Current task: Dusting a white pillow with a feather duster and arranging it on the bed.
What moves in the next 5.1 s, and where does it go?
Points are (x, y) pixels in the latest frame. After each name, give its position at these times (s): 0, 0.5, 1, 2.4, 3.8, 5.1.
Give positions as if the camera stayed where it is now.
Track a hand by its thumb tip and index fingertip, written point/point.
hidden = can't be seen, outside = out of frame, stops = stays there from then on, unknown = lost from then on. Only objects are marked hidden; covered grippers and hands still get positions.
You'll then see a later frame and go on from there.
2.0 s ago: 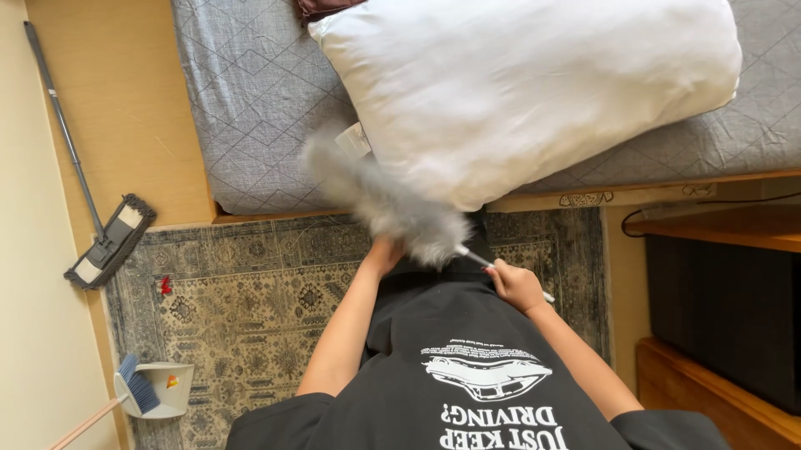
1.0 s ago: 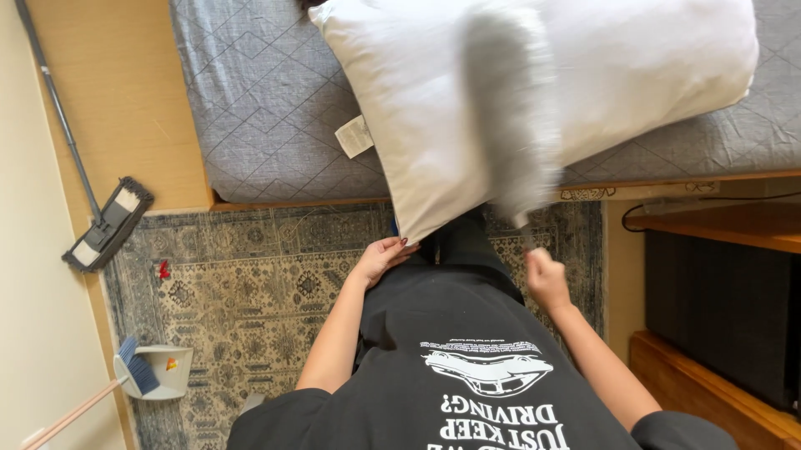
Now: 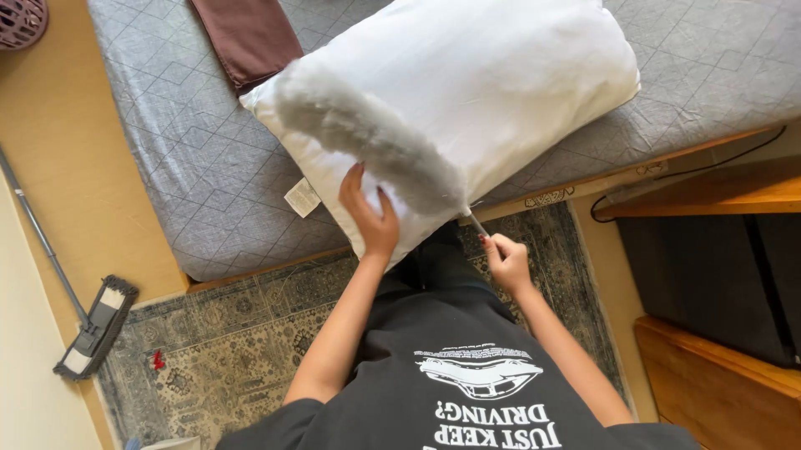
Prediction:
large white pillow: (451, 100) (450, 97) (450, 97) (447, 96) outside (526, 29)
gray feather duster: (400, 162) (668, 90) (591, 5) (653, 1) hidden outside
left hand: (380, 188)/(362, 166) (418, 183)/(399, 154) (413, 149)/(392, 122) (311, 159)/(322, 189) outside (363, 105)/(372, 122)
right hand: (489, 237)/(490, 250) (601, 186)/(580, 204) (630, 86)/(624, 96) (622, 75)/(634, 71) (509, 97)/(503, 100) (601, 114)/(585, 114)

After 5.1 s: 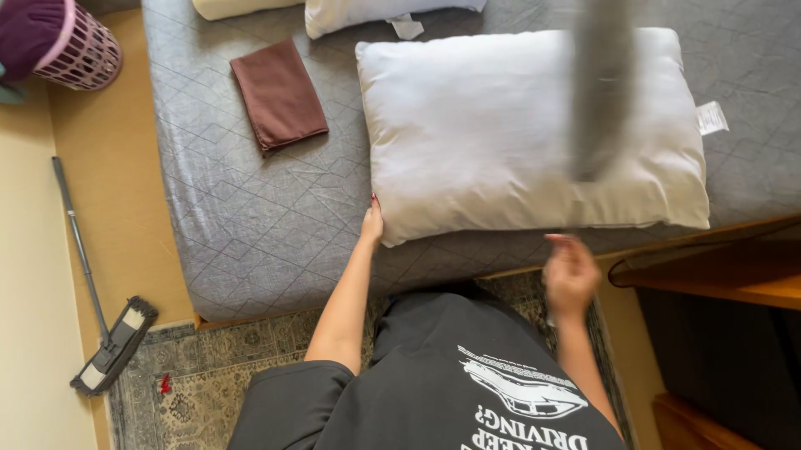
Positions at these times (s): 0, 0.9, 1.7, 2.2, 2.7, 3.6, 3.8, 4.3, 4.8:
large white pillow: (528, 135) (516, 140) (513, 146) (508, 142) (513, 154) (517, 143) stops
gray feather duster: (595, 131) (634, 207) (693, 252) (430, 200) (698, 165) (640, 116) (458, 143) (745, 85) (764, 77)
left hand: (377, 196)/(384, 208) (367, 206)/(369, 219) (365, 217)/(371, 228) (370, 227)/(368, 235) (368, 195)/(354, 186) (424, 178)/(401, 153) stops
right hand: (566, 245)/(554, 241) (572, 289)/(559, 294) (621, 297)/(610, 291) (504, 243)/(500, 234) (630, 246)/(628, 240) (608, 190)/(602, 190) (547, 191)/(542, 186) (722, 152)/(718, 153) (739, 143)/(735, 140)

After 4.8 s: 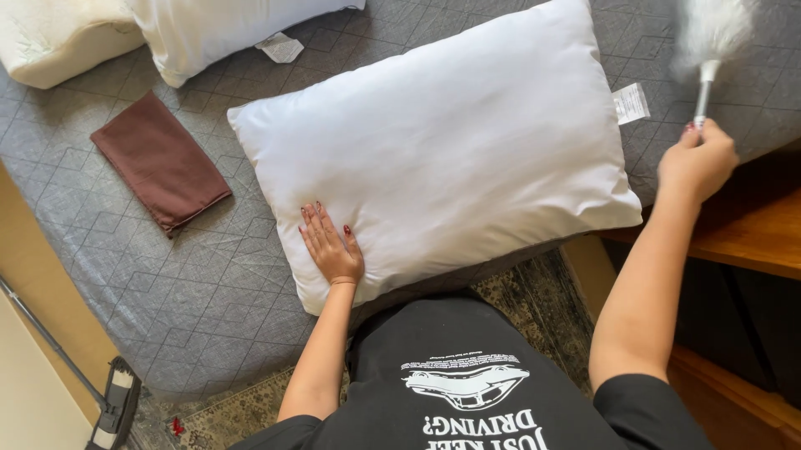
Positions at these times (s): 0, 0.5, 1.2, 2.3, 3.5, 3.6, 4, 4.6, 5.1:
large white pillow: (436, 153) (436, 153) (436, 153) (436, 153) (436, 153) (436, 153) (452, 182) (451, 209) (456, 195)
gray feather duster: (711, 53) (290, 224) (276, 230) (360, 318) (355, 332) (336, 344) (338, 348) (633, 260) (577, 250)
left hand: (345, 227)/(317, 206) (347, 222)/(335, 210) (358, 272)/(336, 248) (281, 307)/(287, 305) (291, 304)/(302, 301) (290, 307)/(303, 304) (300, 294)/(318, 297) (302, 304)/(330, 288) (297, 295)/(314, 280)
right hand: (684, 134)/(680, 130) (402, 238)/(393, 225) (369, 250)/(362, 240) (443, 341)/(448, 341) (420, 354)/(428, 350) (421, 359)/(430, 355) (428, 360)/(438, 358) (563, 322)/(552, 328) (551, 323)/(545, 324)

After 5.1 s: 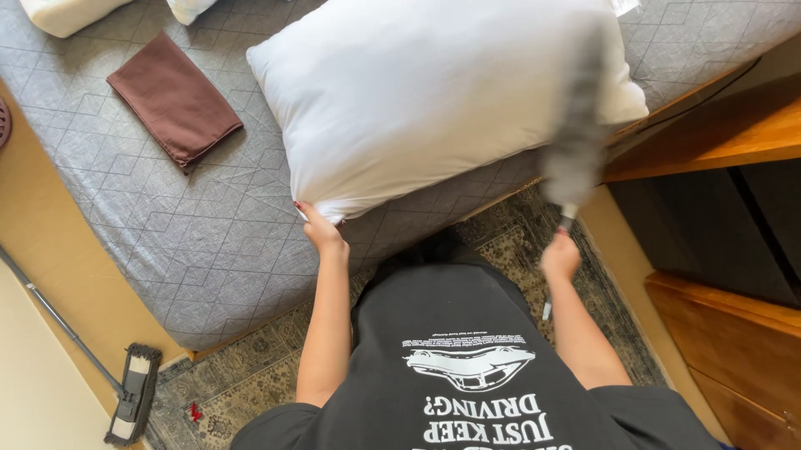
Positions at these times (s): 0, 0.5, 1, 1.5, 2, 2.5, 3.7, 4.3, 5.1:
large white pillow: (444, 81) (437, 75) (436, 78) (435, 73) (424, 66) (433, 74) (418, 94) stops
gray feather duster: (576, 150) (397, 204) (580, 121) (424, 139) (409, 105) (564, 64) (584, 72) (527, 48) (373, 47)
left hand: (296, 203)/(313, 197) (311, 211)/(319, 213) (315, 207)/(324, 214) (315, 206)/(325, 214) (309, 205)/(318, 214) (315, 203)/(327, 218) (323, 156)/(272, 150) stops
right hand: (557, 229)/(551, 236) (488, 231)/(495, 235) (564, 211)/(561, 221) (508, 180)/(514, 186) (473, 180)/(473, 181) (556, 153)/(546, 164) (536, 153)/(530, 156) (547, 138)/(542, 133) (465, 65)/(462, 68)

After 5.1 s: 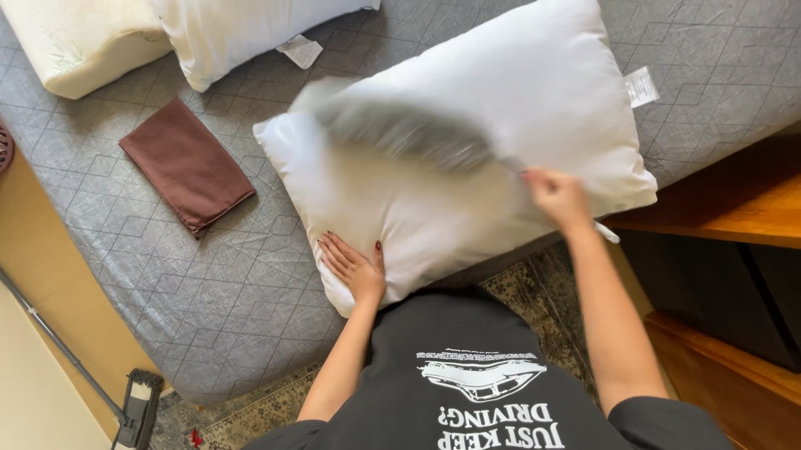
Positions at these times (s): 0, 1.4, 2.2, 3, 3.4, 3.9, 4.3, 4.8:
large white pillow: (457, 153) (430, 125) (434, 138) (428, 125) (435, 131) (427, 141) (463, 178) (496, 235)
gray feather duster: (438, 144) (747, 104) (305, 234) (378, 223) (718, 110) (681, 112) outside (773, 137)
left hand: (378, 242)/(330, 234) (234, 191)/(245, 178) (229, 245)/(262, 237) (228, 255)/(252, 244) (249, 273)/(273, 270) (244, 281)/(271, 277) (244, 336)/(261, 309) (263, 326)/(287, 314)
right hand: (532, 178)/(526, 176) (659, 153)/(669, 162) (421, 294)/(417, 288) (511, 264)/(505, 257) (638, 208)/(615, 211) (667, 195)/(645, 203) (761, 165)/(720, 184) (734, 188)/(708, 176)

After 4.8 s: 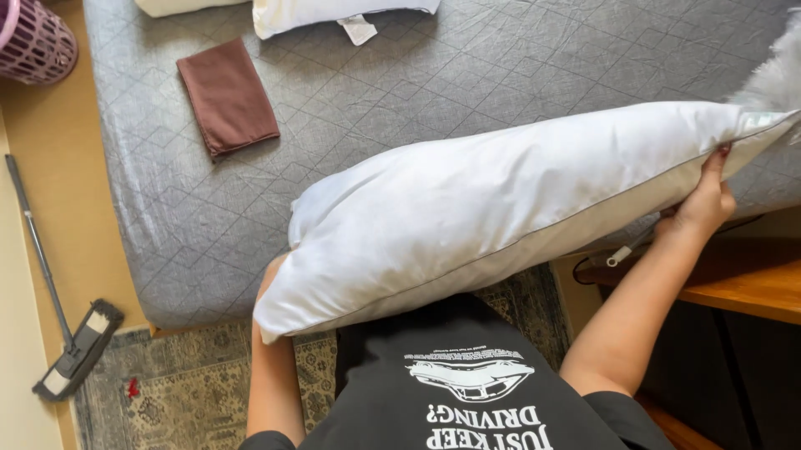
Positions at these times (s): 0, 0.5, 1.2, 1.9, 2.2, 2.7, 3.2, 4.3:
large white pillow: (501, 206) (494, 123) (427, 108) (432, 108) (428, 111) (432, 96) (434, 94) (447, 107)
gray feather duster: (757, 100) (565, 118) (380, 135) (628, 162) (376, 203) (629, 119) (425, 126) (498, 184)
left hand: (269, 228)/(291, 231) (250, 159)/(276, 161) (327, 213)/(332, 237) (324, 209)/(330, 231) (323, 212)/(330, 231) (326, 195)/(307, 189) (357, 170)/(317, 158) (334, 166)/(304, 176)
right hand: (724, 143)/(700, 145) (768, 106)/(746, 116) (449, 210)/(449, 213) (571, 217)/(555, 226) (468, 227)/(468, 231) (582, 185)/(566, 200) (494, 163)/(491, 166) (519, 152)/(517, 161)

